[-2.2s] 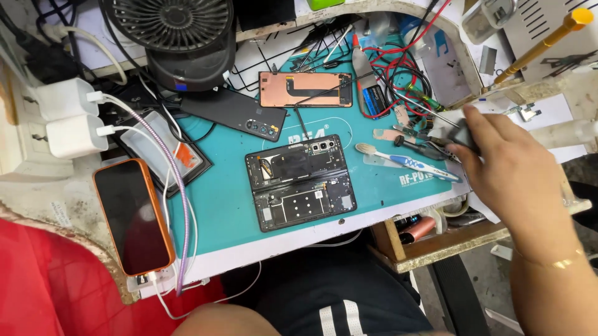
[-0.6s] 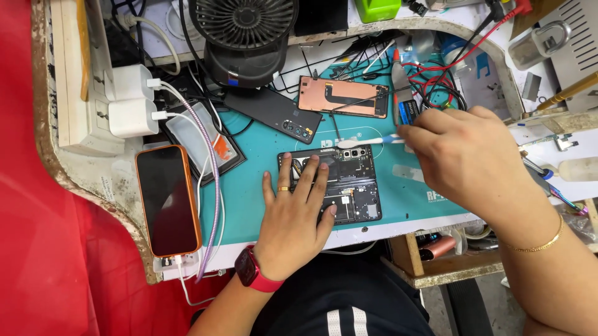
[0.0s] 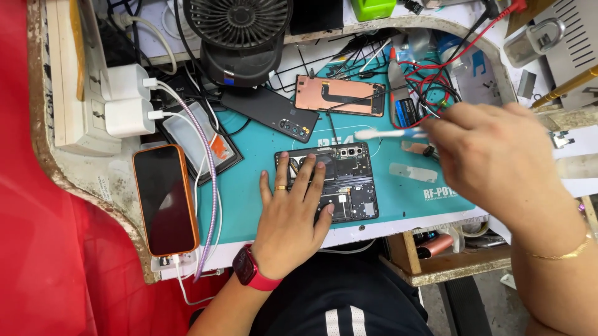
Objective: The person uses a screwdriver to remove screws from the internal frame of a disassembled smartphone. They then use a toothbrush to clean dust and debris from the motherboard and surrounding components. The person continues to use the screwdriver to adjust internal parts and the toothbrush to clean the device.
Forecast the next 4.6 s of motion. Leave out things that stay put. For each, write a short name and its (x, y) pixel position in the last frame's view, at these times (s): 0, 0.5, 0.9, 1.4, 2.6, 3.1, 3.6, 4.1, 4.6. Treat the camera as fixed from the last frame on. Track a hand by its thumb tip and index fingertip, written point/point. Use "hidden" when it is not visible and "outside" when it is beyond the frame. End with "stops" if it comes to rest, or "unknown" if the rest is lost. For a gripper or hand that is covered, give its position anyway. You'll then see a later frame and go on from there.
blue and white toothbrush: (411, 133) (393, 126) (360, 137) (394, 135) (431, 167) stops
dark metal scraper knife: hidden hidden hidden hidden hidden hidden (459, 164) (396, 253) (423, 258)
left hand: (332, 205)/(322, 165) (330, 205)/(320, 165) (330, 206)/(320, 166) (331, 206)/(319, 165) (331, 208)/(320, 167) (333, 207)/(323, 167) (331, 207)/(320, 167) (363, 214)/(368, 217) (372, 195)/(370, 188)
right hand: (447, 135)/(431, 134) (416, 126)/(407, 127) (390, 136)/(380, 141) (419, 137)/(412, 138) (460, 186)/(461, 180) (472, 169)/(472, 160) (468, 176)/(470, 157) (411, 274)/(390, 248) (384, 219)/(388, 216)

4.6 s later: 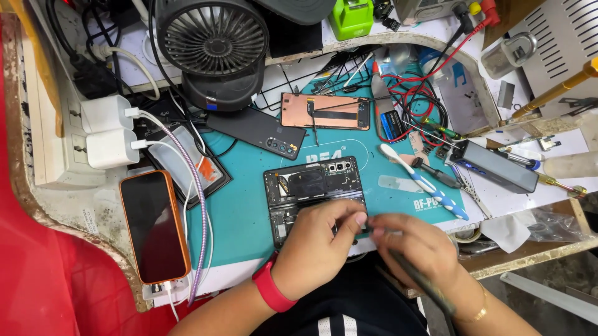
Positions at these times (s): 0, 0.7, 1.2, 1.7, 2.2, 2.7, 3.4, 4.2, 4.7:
dark metal scraper knife: (415, 275) (396, 237) (390, 235) (396, 236) (394, 230) (397, 227) (396, 213) (390, 204) (395, 210)
left hand: (361, 212)/(360, 205) (347, 219)/(342, 183) stops
right hand: (375, 236)/(379, 233) (372, 206)/(378, 209) (370, 200)/(374, 202) (373, 203)/(376, 206) (371, 197)/(374, 203) (375, 192)/(378, 198) (369, 188)/(374, 195) (366, 180)/(371, 186) (368, 185)/(373, 189)

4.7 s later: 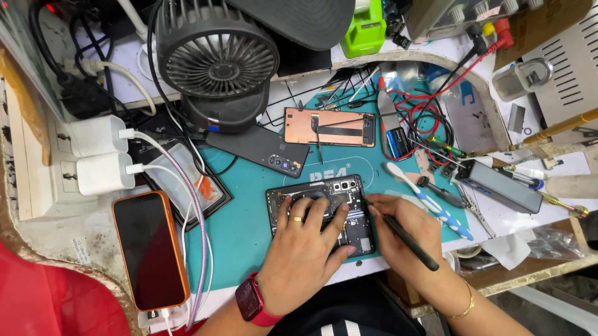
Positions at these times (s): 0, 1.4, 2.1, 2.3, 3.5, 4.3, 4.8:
dark metal scraper knife: (402, 233) (394, 233) (397, 220) (411, 195) (398, 168) (409, 176) (392, 178)
right hand: (374, 206)/(378, 210) (372, 203)/(369, 200) (371, 192)/(371, 195) (380, 188)/(377, 189) (360, 168)/(364, 176) (367, 173)/(368, 178) (360, 171)/(360, 183)

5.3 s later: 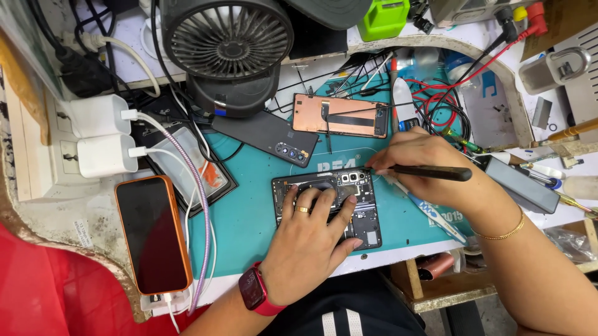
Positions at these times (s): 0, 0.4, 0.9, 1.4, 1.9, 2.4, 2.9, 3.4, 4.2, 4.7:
blue and white toothbrush: (425, 207) (425, 207) (425, 207) (425, 207) (425, 207) (425, 207) (420, 199) (401, 187) (415, 187) (455, 195)
dark metal scraper knife: (420, 171) (419, 173) (398, 173) (362, 181) (361, 174) (453, 176) (442, 170) stops
left hand: (361, 239)/(352, 197) (361, 240)/(352, 197) (360, 241)/(351, 197) (358, 239)/(337, 205) (348, 235)/(333, 209) (348, 232)/(334, 212) stops
right hand: (378, 165)/(378, 174) (378, 167)/(376, 175) (362, 167)/(360, 178) (333, 176)/(330, 184) (328, 172)/(326, 172) (469, 210)/(479, 194) (436, 207)/(443, 198) (452, 181)/(425, 179) (469, 184)/(438, 178) (499, 198)/(471, 194)

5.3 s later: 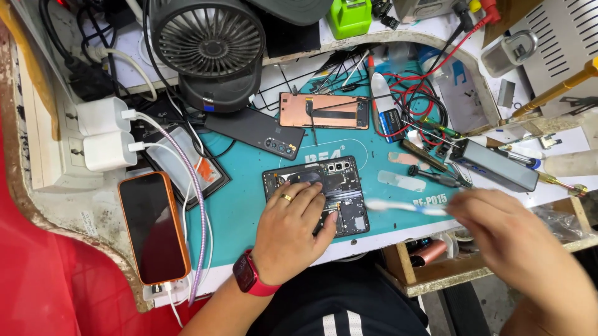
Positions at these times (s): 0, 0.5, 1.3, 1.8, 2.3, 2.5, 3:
blue and white toothbrush: (420, 209) (480, 162) (478, 171) stops
dark metal scraper knife: (425, 157) (425, 157) (444, 169) (562, 165) (443, 247) (405, 242) (384, 294)
left hand: (334, 212)/(324, 197) (334, 212)/(325, 200) (331, 211)/(322, 202) (338, 216)/(328, 207) (384, 259)/(373, 268) (362, 262)/(349, 270) (353, 221)/(331, 247)
right hand: (464, 215)/(451, 212) (499, 195)/(491, 184) (472, 179)/(469, 178) (528, 176)/(525, 188) (430, 258)/(419, 239) (417, 274)/(432, 269) (395, 269)/(361, 271)

